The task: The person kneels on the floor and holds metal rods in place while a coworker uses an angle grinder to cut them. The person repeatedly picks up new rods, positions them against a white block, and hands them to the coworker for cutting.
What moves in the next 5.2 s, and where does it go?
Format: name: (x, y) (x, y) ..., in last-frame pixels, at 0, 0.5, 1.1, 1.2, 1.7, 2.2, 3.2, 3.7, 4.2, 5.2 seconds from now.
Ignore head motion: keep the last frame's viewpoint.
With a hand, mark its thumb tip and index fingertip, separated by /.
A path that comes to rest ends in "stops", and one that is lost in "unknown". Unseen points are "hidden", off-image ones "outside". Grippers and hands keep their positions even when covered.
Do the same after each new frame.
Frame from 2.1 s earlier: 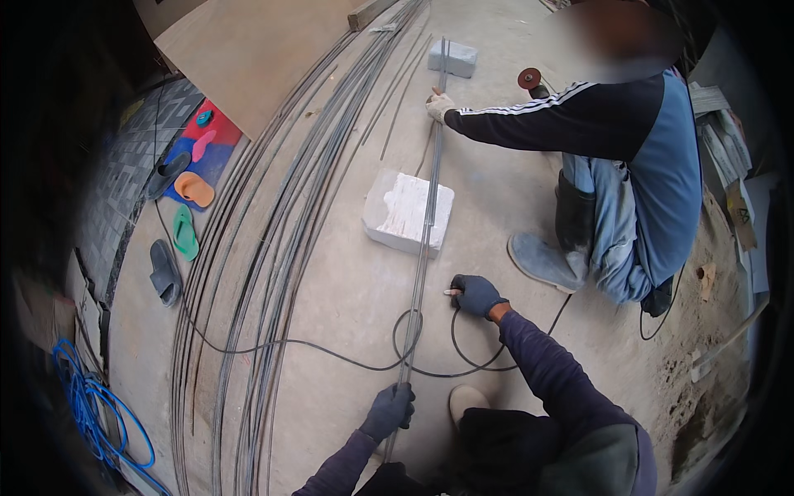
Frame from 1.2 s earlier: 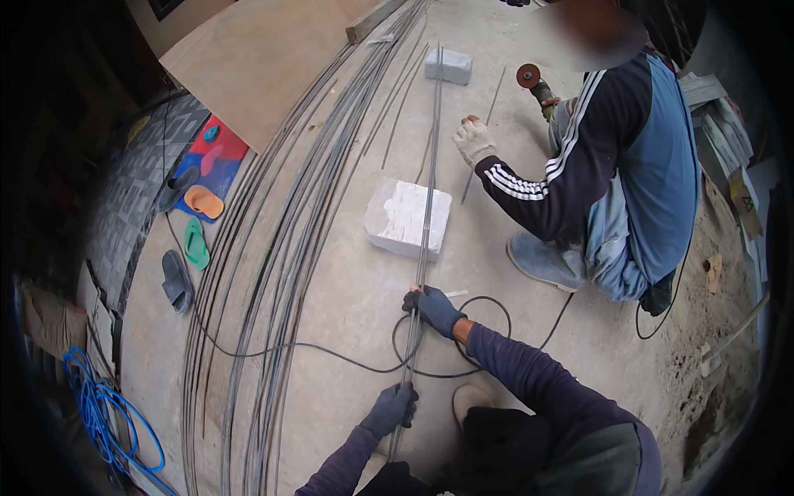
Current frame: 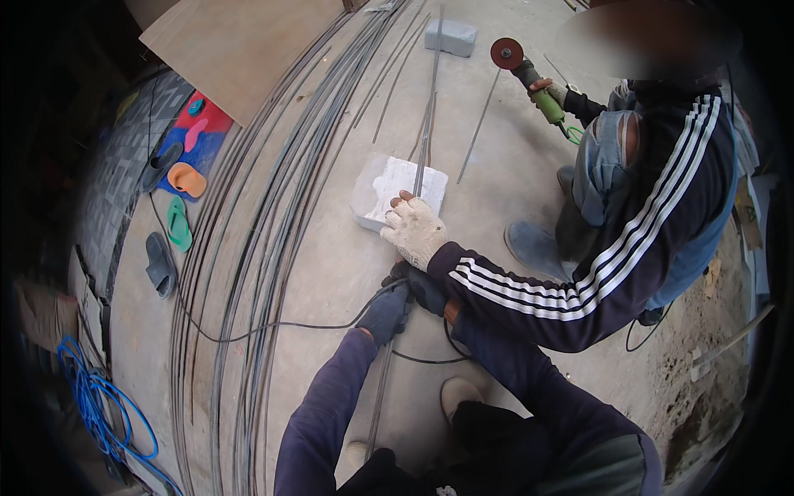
bundle of long metal rods: (404, 279) (398, 305) (398, 322) (398, 322) (401, 331) (411, 341) (416, 326) (413, 327) (414, 325) (409, 334)
left hand: (407, 285)/(414, 296) (388, 342)/(403, 357) (388, 380)/(399, 395) (390, 379)/(399, 394) (393, 378)/(402, 394) (398, 373)/(411, 382) (410, 355)/(419, 358) (402, 358)/(415, 364) (403, 357)/(416, 362) (395, 368)/(409, 377)
right hand: (400, 252)/(393, 260) (396, 258)/(392, 272) (402, 252)/(400, 267) (403, 251)/(400, 265) (408, 250)/(409, 263) (414, 246)/(418, 259) (411, 237)/(412, 246) stops

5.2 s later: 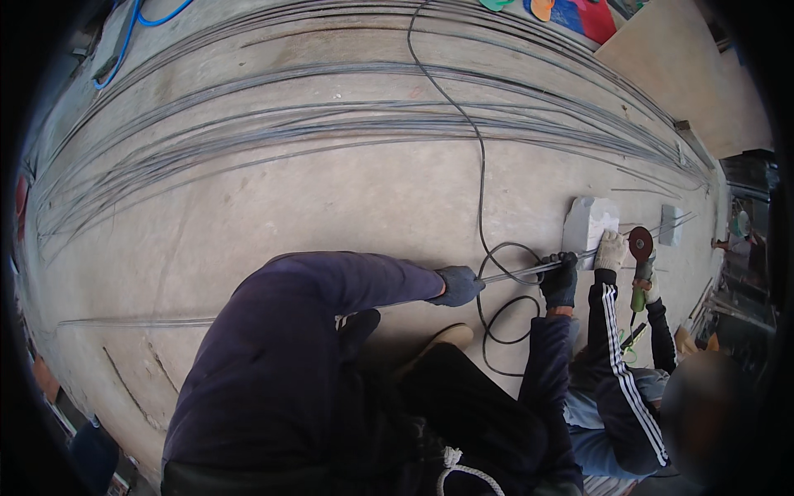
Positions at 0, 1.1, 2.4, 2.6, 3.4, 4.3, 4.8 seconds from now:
bundle of long metal rods: (499, 277) (498, 278) (496, 265) (495, 265) (499, 260) (476, 263) (505, 264)
left hand: (484, 284)/(466, 294) (484, 285)/(464, 293) (470, 279)/(450, 291) (471, 281)/(453, 293) (498, 271)/(482, 283) (486, 268)/(471, 274) (308, 311)/(298, 305)
right hand: (570, 252)/(563, 257) (571, 251)/(562, 257) (518, 289)/(501, 295) (453, 300)/(432, 302) (409, 284)/(386, 290) (401, 269)/(393, 275) (497, 256)/(494, 277)

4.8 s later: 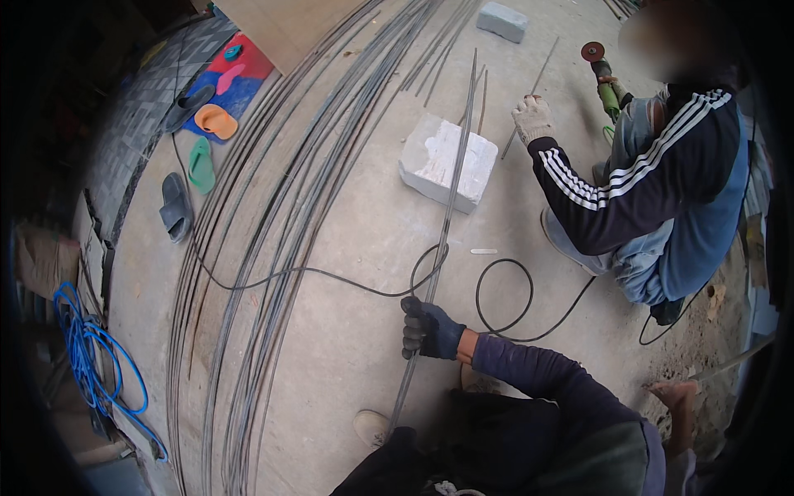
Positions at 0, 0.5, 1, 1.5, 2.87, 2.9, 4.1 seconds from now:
bundle of long metal rods: (432, 288) (443, 283) (432, 288) (446, 275) (460, 271) stops
large white block: (448, 164) (448, 164) (448, 164) (448, 164) (456, 171) (456, 171) (463, 172)
left hand: (376, 456)/(373, 457) (385, 445)/(377, 444) (408, 451)/(397, 445) (437, 341)/(434, 334) (434, 164)/(408, 168) (435, 164)/(409, 169) (434, 379)/(441, 390)
right hand: (406, 306)/(423, 320) (454, 210)/(459, 230) (448, 208)/(455, 228) (461, 206)/(455, 220) (500, 153)/(497, 156) (501, 153)/(498, 157) (499, 257)/(497, 264)

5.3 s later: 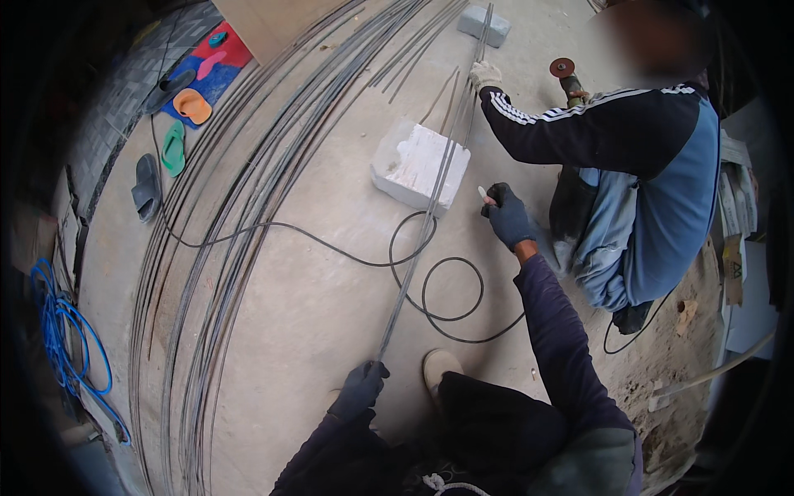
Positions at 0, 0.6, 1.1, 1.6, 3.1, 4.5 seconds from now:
bundle of long metal rods: (409, 275) (413, 271) (413, 273) (411, 274) (405, 273) (418, 258)
white chalk stick: (484, 195) (453, 143) (469, 150) (455, 147) hidden (435, 256)
left hand: (378, 364)/(385, 377) (378, 369)/(386, 379) (377, 366)/(385, 377) (376, 367)/(384, 378) (378, 352)/(387, 365) (395, 312)/(400, 331)
right hand: (487, 199)/(490, 193) (461, 146)/(457, 138) (478, 160)/(475, 149) (467, 160)/(464, 151) (386, 284)/(385, 298) (380, 260)/(384, 275)

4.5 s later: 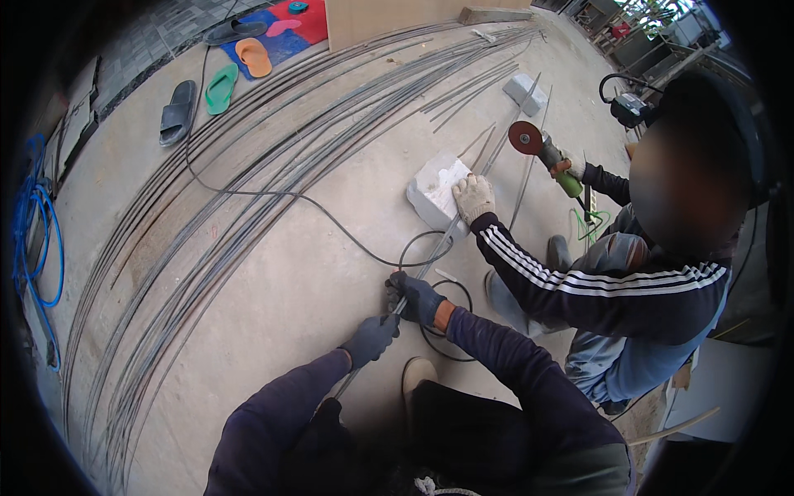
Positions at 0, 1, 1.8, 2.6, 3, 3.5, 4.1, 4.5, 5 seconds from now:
bundle of long metal rods: (419, 275) (405, 297) (408, 295) stops
left hand: (397, 315)/(395, 334) (397, 314)/(396, 335) (399, 313)/(399, 334) (407, 309)/(409, 323) (407, 308)/(408, 324) (409, 304)/(411, 299) (408, 309)/(408, 303) (408, 307)/(412, 303) (412, 307)/(415, 306)
right hand: (395, 265)/(395, 279) (452, 279)/(458, 273) (454, 308)/(449, 298) (421, 332)/(414, 322) (421, 267)/(409, 287) (401, 277)/(395, 293) (394, 292)/(387, 311) stops

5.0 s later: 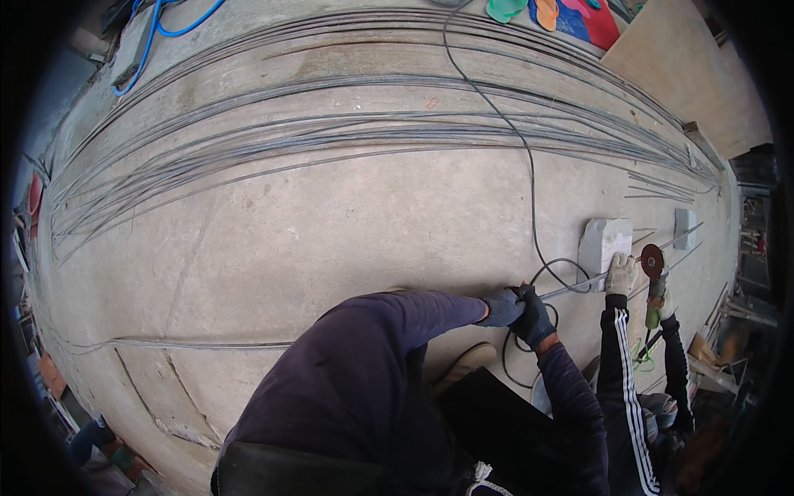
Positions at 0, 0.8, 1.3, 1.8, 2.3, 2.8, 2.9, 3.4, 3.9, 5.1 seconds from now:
bundle of long metal rods: (527, 300) (529, 300) (532, 300) (531, 301) (534, 293) (530, 291) (530, 289) (534, 287) (548, 287) (563, 294)
left hand: (523, 306)/(520, 305) (522, 304)/(520, 304) (523, 305)/(521, 299) (521, 306)/(514, 310) (514, 300)/(502, 311) (345, 314)/(328, 316) (349, 313)/(333, 317) (368, 308)/(353, 316) (372, 309)/(358, 321) (454, 336)/(442, 340)
right hand: (522, 282)/(506, 289) (523, 282)/(503, 288) (524, 281)/(503, 287) (521, 284)/(502, 289) (521, 276)/(504, 283) (524, 273)/(509, 286) (522, 272)/(509, 284) (521, 272)/(509, 286) (542, 270)/(537, 282) (593, 270)/(590, 270)

